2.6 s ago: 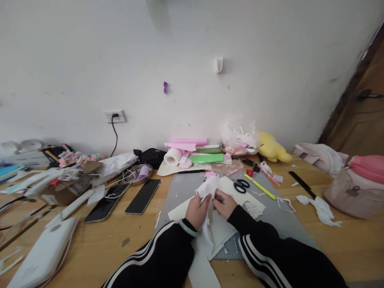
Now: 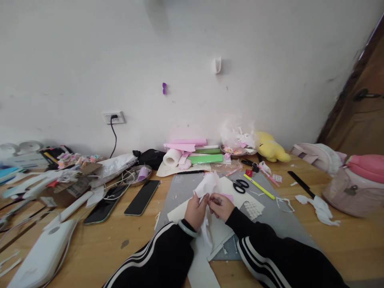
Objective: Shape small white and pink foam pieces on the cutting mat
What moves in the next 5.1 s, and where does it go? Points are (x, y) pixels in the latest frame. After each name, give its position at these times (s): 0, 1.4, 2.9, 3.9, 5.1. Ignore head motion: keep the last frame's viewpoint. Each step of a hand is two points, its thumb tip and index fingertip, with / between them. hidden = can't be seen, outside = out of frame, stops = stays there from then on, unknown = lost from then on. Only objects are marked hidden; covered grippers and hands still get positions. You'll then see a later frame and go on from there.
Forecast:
right hand: (208, 202)/(209, 204) (213, 198)/(215, 207) (211, 203)/(212, 206) stops

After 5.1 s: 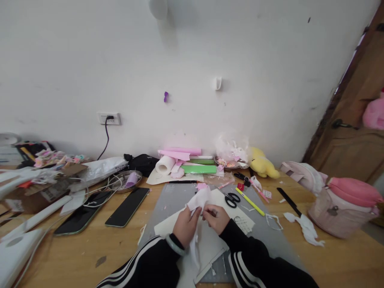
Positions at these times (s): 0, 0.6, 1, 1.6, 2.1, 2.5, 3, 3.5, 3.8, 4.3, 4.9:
white tissue: (199, 204) (199, 205) (198, 205) (200, 206) (197, 205) (197, 205) (200, 205) (199, 206) (200, 206) (201, 204) (177, 200)
left hand: (200, 208)/(203, 206) (200, 208)/(203, 204) (200, 208)/(203, 205) (201, 209)/(202, 205) (201, 208)/(202, 206) (201, 208)/(203, 209) (201, 209)/(203, 205) (201, 209)/(203, 207) (202, 209)/(204, 205) (199, 207)/(201, 202) (174, 196)/(172, 202)
right hand: (203, 214)/(204, 219) (206, 213)/(208, 218) (203, 213)/(203, 217) (208, 211)/(210, 216) (202, 216)/(200, 221) (201, 216)/(201, 221) (206, 213)/(204, 220) (203, 215)/(201, 222) (202, 214)/(205, 224) (209, 210)/(208, 217) (223, 194)/(222, 198)

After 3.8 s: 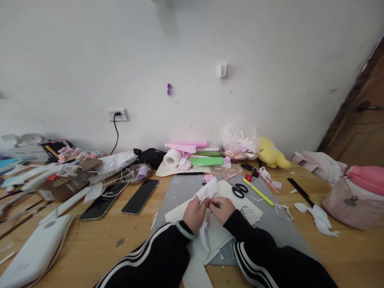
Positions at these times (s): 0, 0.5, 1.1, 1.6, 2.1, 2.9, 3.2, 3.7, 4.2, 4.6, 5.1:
white tissue: (207, 196) (208, 194) (185, 190) (189, 194) stops
tiny pink foam piece: hidden hidden (230, 185) (232, 192) (211, 206) stops
left hand: (209, 199)/(211, 195) (206, 197)/(208, 192) (182, 187)/(180, 192) (181, 188)/(179, 200) (211, 209)/(212, 208) (209, 205)/(211, 205) (212, 210)/(214, 206) (209, 206)/(209, 208) (208, 205)/(209, 206) (210, 206)/(211, 204) (212, 209)/(210, 209)
right hand: (210, 203)/(212, 213) (216, 200)/(216, 207) (231, 185)/(229, 189) (232, 193)/(234, 194) (210, 207)/(211, 211) (212, 202)/(209, 206) (210, 206)/(211, 212) (210, 203)/(210, 210) (211, 202)/(211, 204) (211, 204)/(211, 206) (211, 207)/(211, 206)

